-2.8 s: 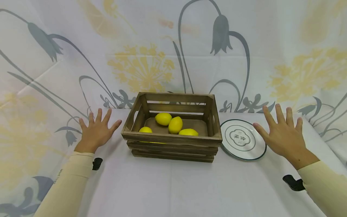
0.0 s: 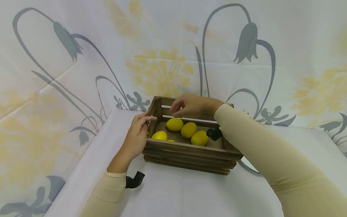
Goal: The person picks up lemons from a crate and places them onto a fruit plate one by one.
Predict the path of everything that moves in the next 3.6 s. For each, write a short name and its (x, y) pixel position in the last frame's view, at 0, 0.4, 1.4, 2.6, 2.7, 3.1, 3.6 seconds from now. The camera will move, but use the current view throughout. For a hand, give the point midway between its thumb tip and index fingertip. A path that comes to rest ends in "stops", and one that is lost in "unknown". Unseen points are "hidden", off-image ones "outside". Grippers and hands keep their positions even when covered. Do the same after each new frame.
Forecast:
yellow lemon: (171, 142) (171, 142) (171, 142) (173, 141) (174, 140) (177, 126) (181, 117)

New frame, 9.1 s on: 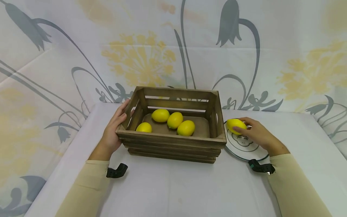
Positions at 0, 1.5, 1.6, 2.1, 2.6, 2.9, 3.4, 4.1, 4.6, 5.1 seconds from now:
right hand: (235, 124) (237, 120) (242, 117) (250, 108) (241, 109) (235, 110) (231, 113) (225, 112) (211, 119) (197, 121)

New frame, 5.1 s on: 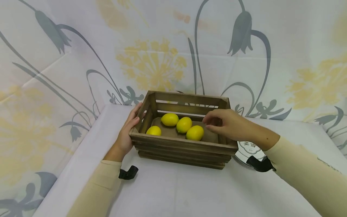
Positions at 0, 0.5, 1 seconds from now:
right hand: (207, 126) (205, 123) (191, 119)

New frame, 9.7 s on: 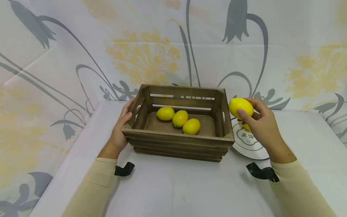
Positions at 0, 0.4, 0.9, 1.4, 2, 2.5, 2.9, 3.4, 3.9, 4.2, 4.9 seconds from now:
yellow lemon: (241, 108) (240, 109) (243, 110) (240, 115) (238, 122) stops
right hand: (240, 106) (240, 107) (243, 107) (240, 112) (235, 119) (235, 123) (234, 124) (235, 123) (239, 116) (240, 112) (243, 108)

